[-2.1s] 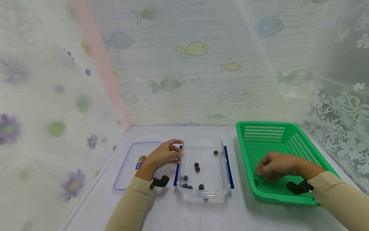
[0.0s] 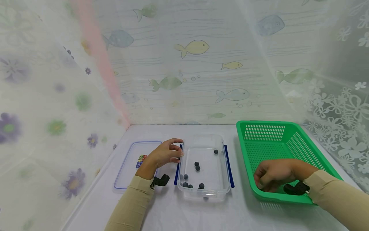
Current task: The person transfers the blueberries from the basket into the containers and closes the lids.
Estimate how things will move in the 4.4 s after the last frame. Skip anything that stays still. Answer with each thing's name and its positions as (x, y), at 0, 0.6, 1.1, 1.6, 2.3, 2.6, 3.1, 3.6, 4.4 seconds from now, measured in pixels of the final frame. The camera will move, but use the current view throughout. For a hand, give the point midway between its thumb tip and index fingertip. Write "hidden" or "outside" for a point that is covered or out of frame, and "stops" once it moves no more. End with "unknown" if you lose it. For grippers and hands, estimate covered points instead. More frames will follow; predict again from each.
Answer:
blueberry: hidden (262, 175) (253, 167) (232, 160) (202, 181) stops
left hand: (182, 147) (182, 147) (182, 147) (182, 147) (181, 147) (182, 147) (181, 146) (154, 131) (123, 160)
right hand: (260, 188) (259, 172) (251, 165) (231, 158) (216, 155) (219, 155) (236, 150) (260, 140) (235, 138)

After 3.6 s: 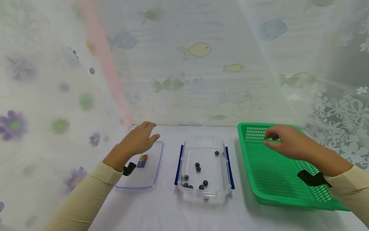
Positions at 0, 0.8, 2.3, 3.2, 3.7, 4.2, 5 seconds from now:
clear lid with blue rim and label: (141, 164) (141, 164) (140, 164) (142, 156) (155, 148) (181, 150) (203, 160)
left hand: (156, 131) (124, 159) (124, 162) (126, 154) (135, 148) (158, 148) (180, 156)
right hand: (261, 143) (236, 139) (151, 159) (158, 150) (173, 142) (200, 143) (222, 159)

